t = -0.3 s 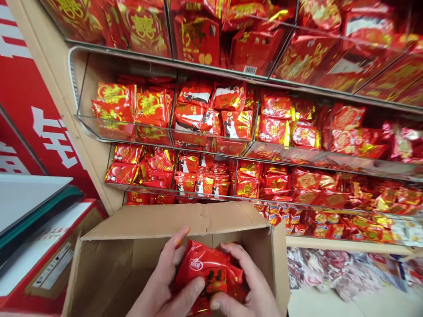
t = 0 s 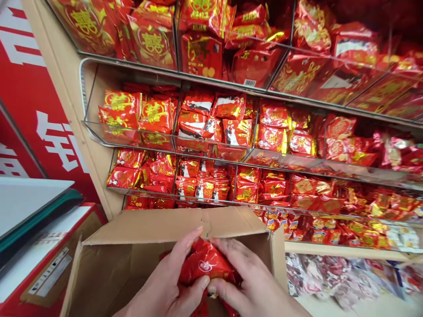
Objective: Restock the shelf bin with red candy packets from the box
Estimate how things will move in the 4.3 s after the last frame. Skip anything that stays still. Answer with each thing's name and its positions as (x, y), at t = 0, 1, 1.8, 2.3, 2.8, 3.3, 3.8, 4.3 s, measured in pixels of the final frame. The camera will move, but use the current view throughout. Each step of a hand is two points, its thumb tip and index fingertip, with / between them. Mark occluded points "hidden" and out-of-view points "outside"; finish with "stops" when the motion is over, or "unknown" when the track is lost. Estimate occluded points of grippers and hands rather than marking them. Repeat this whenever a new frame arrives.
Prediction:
handful of red candy packets: hidden (229, 266) (229, 266) (229, 266) (229, 266) (229, 266) (224, 266) (221, 271)
left hand: (198, 275)/(196, 230) (155, 226)/(161, 221) (158, 227)/(162, 222) (156, 226)/(161, 223) (158, 225)/(161, 221) (162, 226)/(162, 222) (163, 226)/(163, 223) (159, 224)/(160, 218)
right hand: (214, 289)/(210, 243) (212, 158)/(214, 153) stops

